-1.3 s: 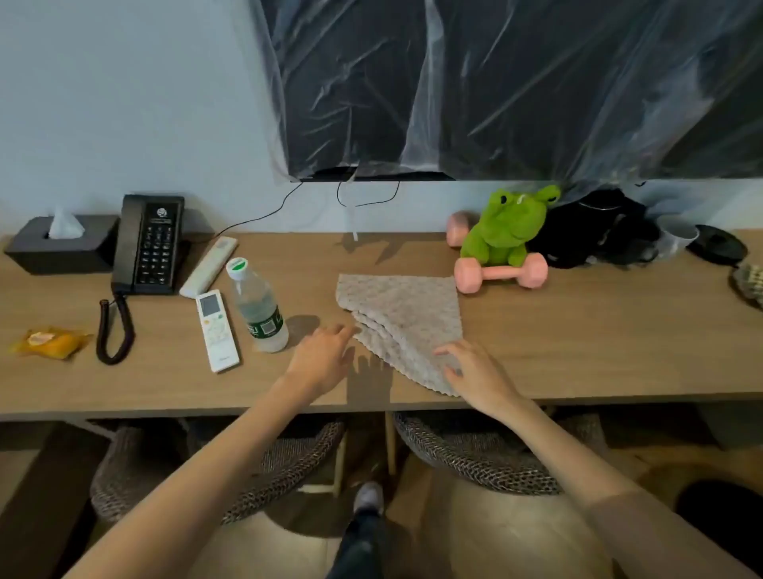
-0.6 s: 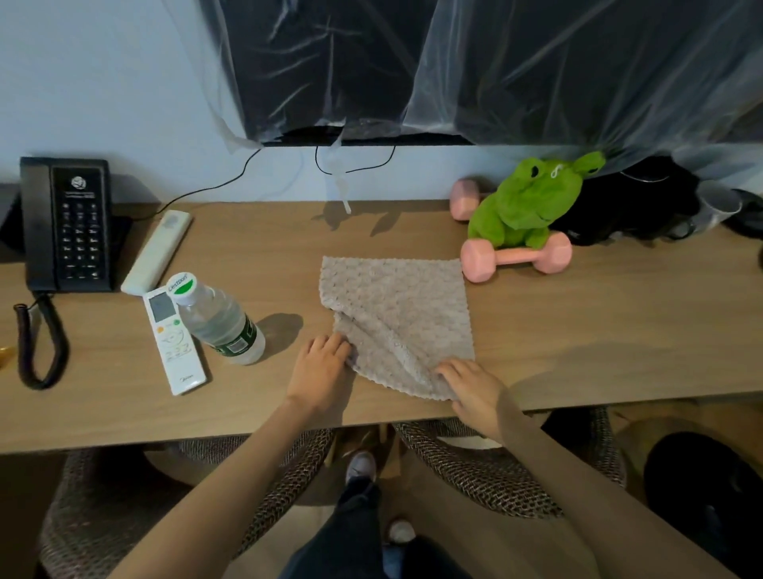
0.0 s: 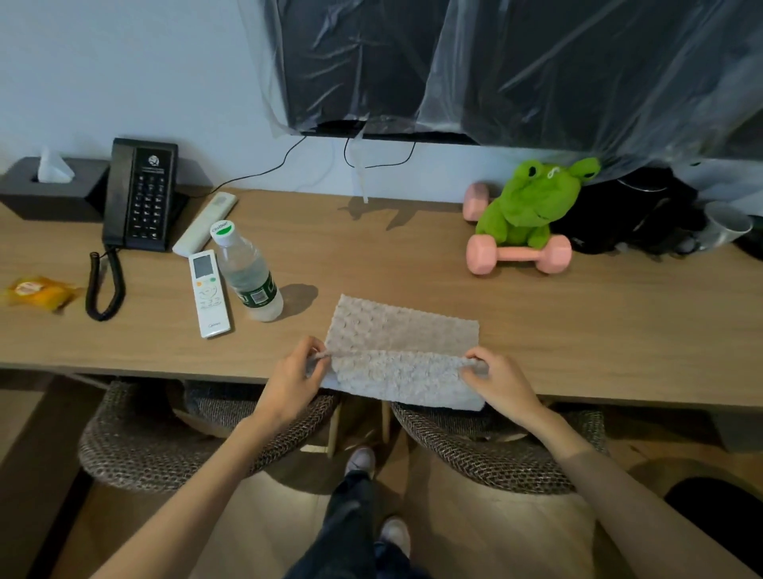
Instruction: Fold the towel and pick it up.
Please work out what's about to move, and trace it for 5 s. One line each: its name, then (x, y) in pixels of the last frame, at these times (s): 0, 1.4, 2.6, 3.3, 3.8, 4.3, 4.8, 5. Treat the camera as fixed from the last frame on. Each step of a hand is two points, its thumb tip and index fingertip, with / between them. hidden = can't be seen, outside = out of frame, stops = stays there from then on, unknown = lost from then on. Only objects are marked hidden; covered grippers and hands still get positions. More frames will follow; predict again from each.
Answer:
light gray textured towel: (403, 356) (407, 338) (376, 347) (310, 446) (155, 502) (158, 484) (159, 484) (155, 509)
left hand: (330, 358)/(327, 357) (368, 346)/(376, 329) (333, 353)/(348, 327) (214, 473)/(222, 426) (78, 526)/(95, 474) (103, 476)/(129, 433) (111, 467)/(143, 436) (104, 493)/(136, 460)
right hand: (458, 368)/(457, 360) (455, 327)/(455, 326) (376, 344)/(387, 317) (304, 438)/(314, 394) (145, 490)/(165, 443) (136, 506)/(164, 440) (149, 496)/(169, 443) (144, 521)/(168, 470)

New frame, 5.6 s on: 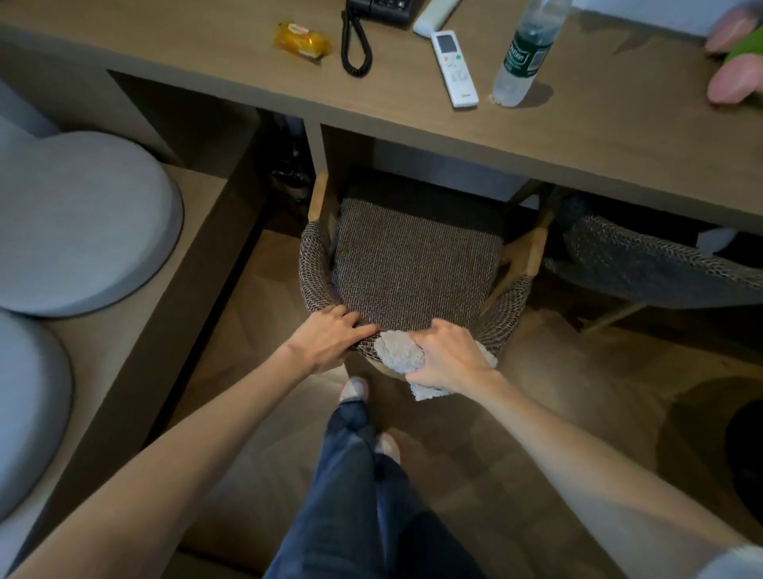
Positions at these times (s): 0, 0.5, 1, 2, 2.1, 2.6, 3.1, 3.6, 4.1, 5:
light gray textured towel: (415, 357) (379, 442) (306, 547) (429, 515) (485, 491) (641, 366) (494, 254) (365, 263) (388, 361) (356, 432)
woven brown chair with wooden arms: (415, 272) (392, 332) (332, 410) (247, 434) stops
left hand: (358, 340)/(385, 312) (315, 416)/(348, 389) (241, 515)/(280, 478) (340, 503)/(340, 454) (399, 474)/(396, 428) (551, 379)/(535, 343) (417, 297)/(394, 280) (352, 362)/(318, 378) (457, 409)/(465, 467) (390, 504)/(365, 550)
right hand: (404, 368)/(407, 333) (367, 458)/(373, 407) (285, 575)/(308, 518) (401, 515)/(411, 471) (460, 481)/(471, 445) (628, 350)/(619, 316) (475, 252)/(465, 228) (346, 273)/(329, 261) (388, 381)/(354, 390) (353, 459)/(321, 460)

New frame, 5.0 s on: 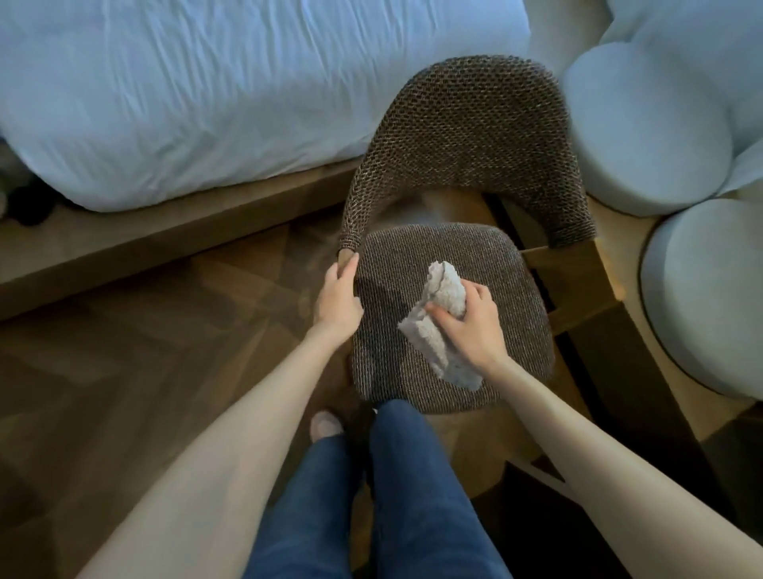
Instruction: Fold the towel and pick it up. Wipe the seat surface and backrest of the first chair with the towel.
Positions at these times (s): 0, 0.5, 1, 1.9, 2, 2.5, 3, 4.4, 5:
light gray textured towel: (439, 326) (458, 320) (470, 318) (444, 280) (446, 280) (447, 276) (435, 268) (412, 250) (480, 246)
left hand: (356, 296)/(354, 253) (432, 310)/(435, 297) (467, 297)/(469, 296) (409, 268)/(403, 250) (403, 263)/(399, 245) (383, 264)/(384, 246) stops
right hand: (428, 303)/(446, 283) (471, 284)/(463, 306) (484, 330)/(489, 310) (478, 280)/(479, 273) (447, 276)/(449, 262) (425, 274)/(429, 271) (410, 264)/(406, 238) (375, 231)/(374, 220) (479, 222)/(487, 229)

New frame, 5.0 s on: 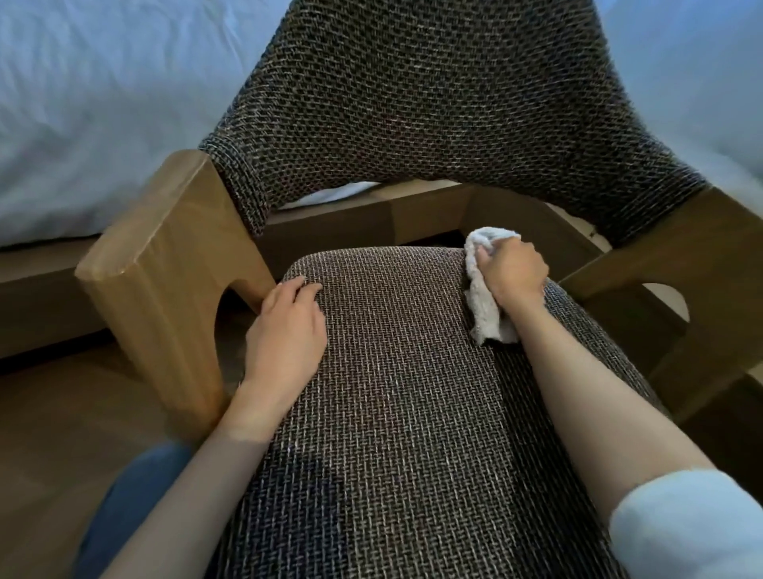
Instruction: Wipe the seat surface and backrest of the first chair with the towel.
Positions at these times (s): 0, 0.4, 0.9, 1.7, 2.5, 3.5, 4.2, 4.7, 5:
light gray textured towel: (489, 286) (370, 302) (497, 302) (528, 322) (458, 368) (548, 446) (509, 545) (655, 526) outside
left hand: (314, 300)/(313, 280) (313, 301)/(307, 278) (318, 301)/(311, 279) (319, 302)/(314, 280) (376, 332)/(378, 297) (449, 404)/(448, 356) (442, 404)/(444, 360) (440, 409)/(442, 366) (416, 424)/(419, 377)
right hand: (480, 244)/(495, 259) (327, 252)/(342, 268) (491, 259)/(501, 276) (522, 279)/(527, 298) (431, 339)/(443, 371) (537, 390)/(545, 428) (476, 494)/(481, 515) (657, 474)/(642, 485) (458, 552)/(451, 528)

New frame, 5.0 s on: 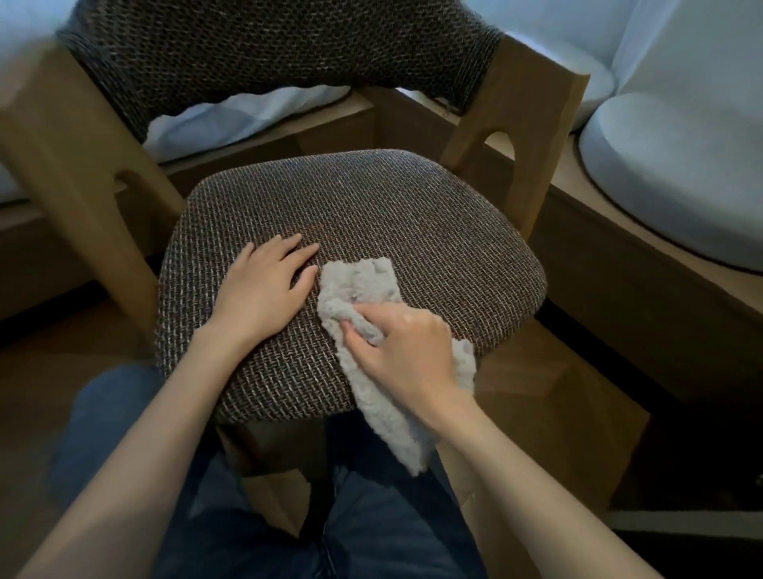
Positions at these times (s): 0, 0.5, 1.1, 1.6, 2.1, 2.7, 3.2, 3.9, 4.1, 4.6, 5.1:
light gray textured towel: (381, 346) (359, 245) (348, 157) (325, 181) (346, 271) (310, 192) (318, 222) (299, 212) (282, 176) (258, 202) (274, 193)
left hand: (315, 264)/(315, 237) (264, 248)/(263, 225) (255, 214)/(257, 193) (253, 202)/(253, 185) (251, 206)/(253, 190) (223, 209)/(218, 191) (221, 212)/(216, 193) (213, 212)/(208, 200) (216, 226)/(207, 210) (213, 238)/(215, 223) (149, 286)/(82, 265)
right hand: (344, 315)/(346, 315) (313, 215)/(329, 234) (307, 109)/(314, 102) (283, 162)/(303, 176) (296, 278)/(307, 290) (254, 169)/(267, 157) (263, 195)/(288, 211) (247, 207)/(251, 218) (225, 153)/(222, 139) (205, 193)/(241, 214) (199, 175)/(203, 173)

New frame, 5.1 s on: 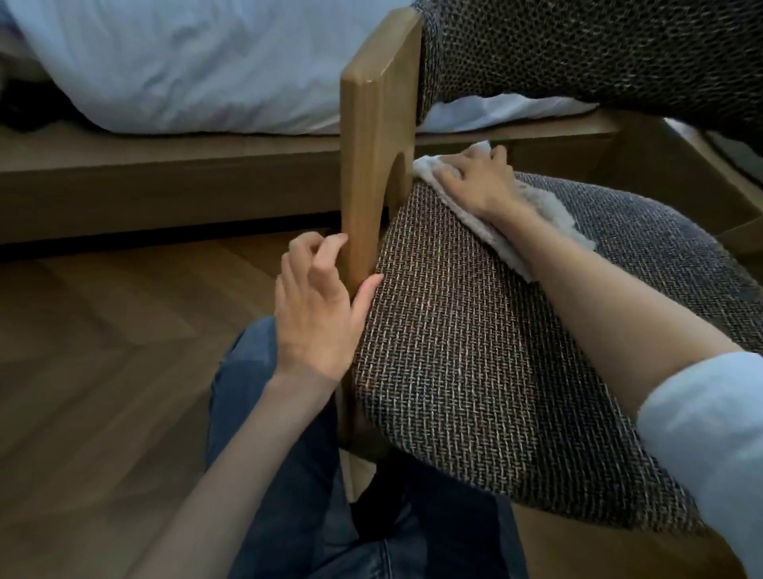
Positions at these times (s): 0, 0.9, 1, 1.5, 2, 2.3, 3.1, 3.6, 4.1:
light gray textured towel: (498, 209) (477, 249) (474, 273) (504, 410) (724, 443) (726, 429) (640, 395) (636, 322) (693, 310)
left hand: (377, 273)/(342, 238) (370, 267)/(339, 205) (367, 268)/(337, 205) (405, 302)/(417, 274) (551, 342)/(556, 312) (541, 328)/(543, 306) (506, 289)/(501, 262) (491, 281)/(490, 256) (514, 286)/(515, 254)
right hand: (439, 168)/(438, 165) (415, 235)/(403, 226) (413, 265)/(401, 253) (438, 435)/(422, 421) (676, 466)/(680, 448) (643, 444)/(671, 442) (604, 410)/(622, 394) (593, 332)/(629, 314) (656, 329)/(696, 316)

